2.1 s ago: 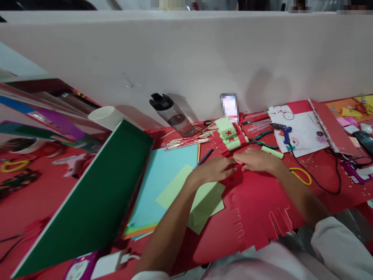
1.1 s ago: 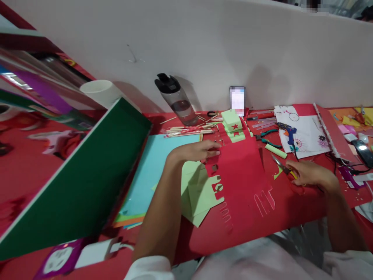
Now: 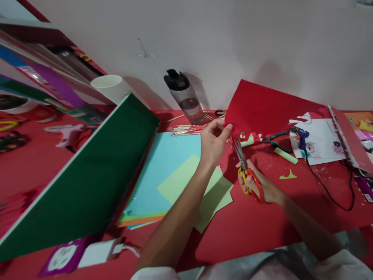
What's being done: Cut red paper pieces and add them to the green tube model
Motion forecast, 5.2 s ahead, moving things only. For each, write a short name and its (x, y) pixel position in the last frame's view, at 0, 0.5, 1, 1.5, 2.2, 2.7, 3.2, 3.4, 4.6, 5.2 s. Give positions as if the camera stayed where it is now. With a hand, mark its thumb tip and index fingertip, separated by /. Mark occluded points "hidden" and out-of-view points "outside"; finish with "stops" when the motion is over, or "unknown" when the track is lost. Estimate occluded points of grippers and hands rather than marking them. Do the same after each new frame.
large red paper sheet: (268, 111) (253, 112) (246, 98) (254, 108) (234, 114) (237, 119) stops
red and yellow handled scissors: (244, 166) (238, 154) (232, 157) (240, 151) (242, 149) stops
left hand: (233, 124)/(227, 129) (227, 125)/(222, 130) (223, 124)/(221, 131) (235, 130)/(228, 133) (236, 138)/(229, 141) (236, 137)/(231, 135) stops
right hand: (244, 176)/(235, 169) (236, 160)/(232, 159) (230, 168)/(224, 168) (234, 160)/(232, 156) (239, 156)/(240, 159) (241, 155)/(238, 158) (240, 156)/(237, 158) (240, 156)/(239, 158) (239, 156)/(240, 156) (240, 155)/(242, 155)

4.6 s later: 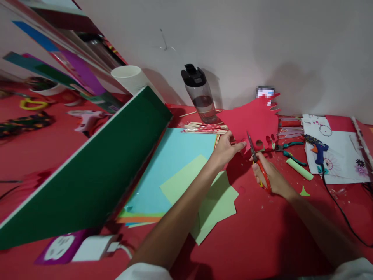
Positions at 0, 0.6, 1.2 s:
left hand: (249, 142)/(244, 137) (249, 144)/(245, 137) (250, 146)/(243, 129)

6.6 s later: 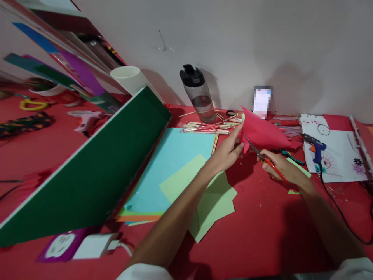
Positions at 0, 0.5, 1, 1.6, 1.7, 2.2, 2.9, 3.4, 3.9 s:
large red paper sheet: hidden (264, 132) (264, 132) (264, 132) (265, 132) (268, 135) (278, 134) stops

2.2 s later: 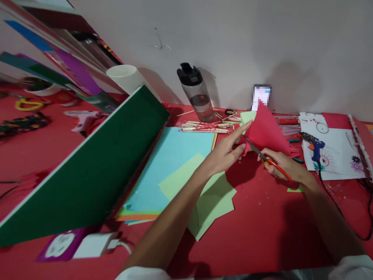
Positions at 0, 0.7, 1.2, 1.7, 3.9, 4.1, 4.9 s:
large red paper sheet: (267, 134) (276, 133) (277, 133) (277, 134) (261, 193) (264, 197) (260, 185)
red and yellow handled scissors: (263, 157) (263, 158) (263, 158) (263, 158) (305, 148) (290, 154) hidden
left hand: (246, 146)/(253, 123) (247, 147)/(254, 125) (246, 146)/(254, 125) (248, 147)/(257, 130) (251, 154)/(244, 151) (254, 155)/(243, 157) (245, 145)/(246, 142)
right hand: (261, 168)/(259, 162) (261, 170)/(259, 164) (261, 170)/(260, 164) (260, 168)/(261, 165) (336, 147)/(293, 160) (306, 153)/(282, 165) unknown

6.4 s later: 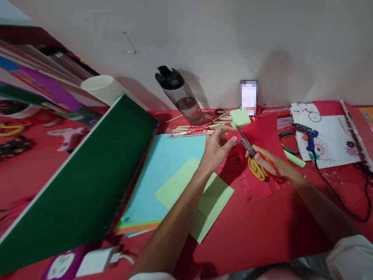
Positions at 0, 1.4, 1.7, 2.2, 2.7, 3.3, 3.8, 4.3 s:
right hand: (252, 154)/(251, 162) (251, 159)/(251, 158) (250, 158)/(252, 158) (249, 161)/(253, 159) (249, 159)/(254, 158) (250, 159)/(255, 157) (252, 161)/(256, 158) (252, 156)/(255, 156)

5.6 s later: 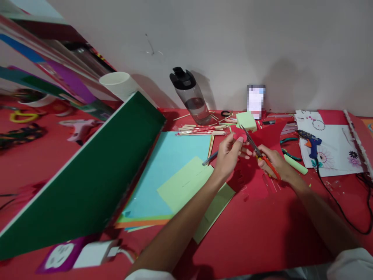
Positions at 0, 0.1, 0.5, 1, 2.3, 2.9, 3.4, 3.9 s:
small red paper cutout: (240, 135) (240, 135) (242, 136) (242, 137) (243, 139) (244, 141) (243, 143) (244, 145)
left hand: (247, 137)/(243, 142) (247, 137)/(244, 142) (248, 139)/(244, 144) (249, 140)/(245, 145) (249, 141)/(247, 147) (249, 144)/(246, 150) (250, 146)/(247, 152) (251, 148)/(245, 154)
right hand: (254, 162)/(256, 160) (255, 163)/(256, 160) (259, 165)/(256, 160) (258, 164)/(257, 160) (260, 164)/(261, 161) (261, 167)/(260, 163) stops

